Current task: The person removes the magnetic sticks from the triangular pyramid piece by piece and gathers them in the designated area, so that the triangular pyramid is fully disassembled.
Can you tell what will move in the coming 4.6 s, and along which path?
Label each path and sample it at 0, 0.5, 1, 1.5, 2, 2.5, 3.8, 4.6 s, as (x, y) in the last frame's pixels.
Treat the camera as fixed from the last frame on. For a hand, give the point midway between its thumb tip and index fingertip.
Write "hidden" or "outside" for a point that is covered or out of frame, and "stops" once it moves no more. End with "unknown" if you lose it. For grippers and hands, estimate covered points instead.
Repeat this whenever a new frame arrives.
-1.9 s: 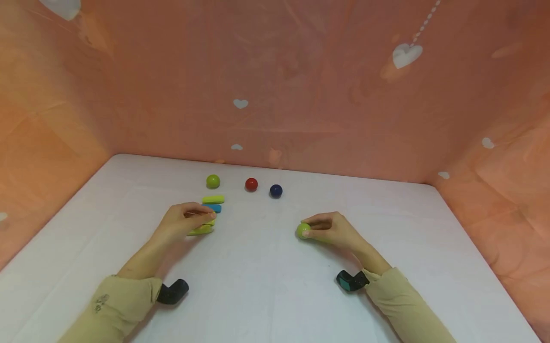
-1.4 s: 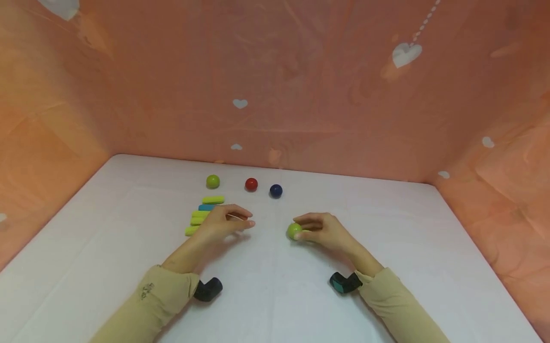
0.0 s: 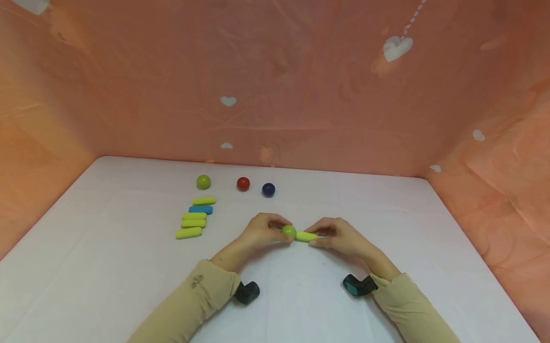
lime green magnetic ball: (289, 233) (289, 233) (281, 230) (274, 211) (271, 205) stops
left hand: (288, 233) (288, 232) (277, 229) (270, 209) (267, 204) (267, 204) (267, 205) (260, 210)

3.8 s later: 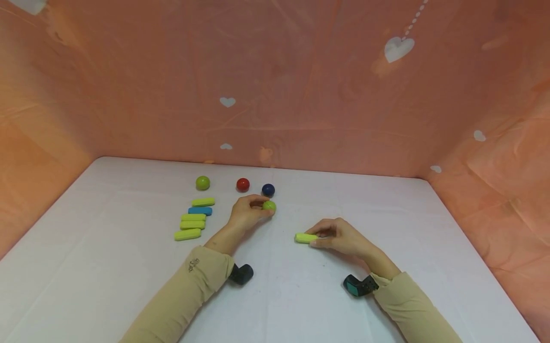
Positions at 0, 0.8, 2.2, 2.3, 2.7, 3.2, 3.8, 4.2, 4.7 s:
yellow-green magnetic stick: (307, 238) (306, 238) (294, 240) (294, 241) (295, 240) (289, 240) (266, 231) (242, 225) (217, 225)
left hand: (267, 206) (260, 211) (273, 235) (277, 236) (287, 240) (281, 240) (256, 233) (234, 228) (210, 229)

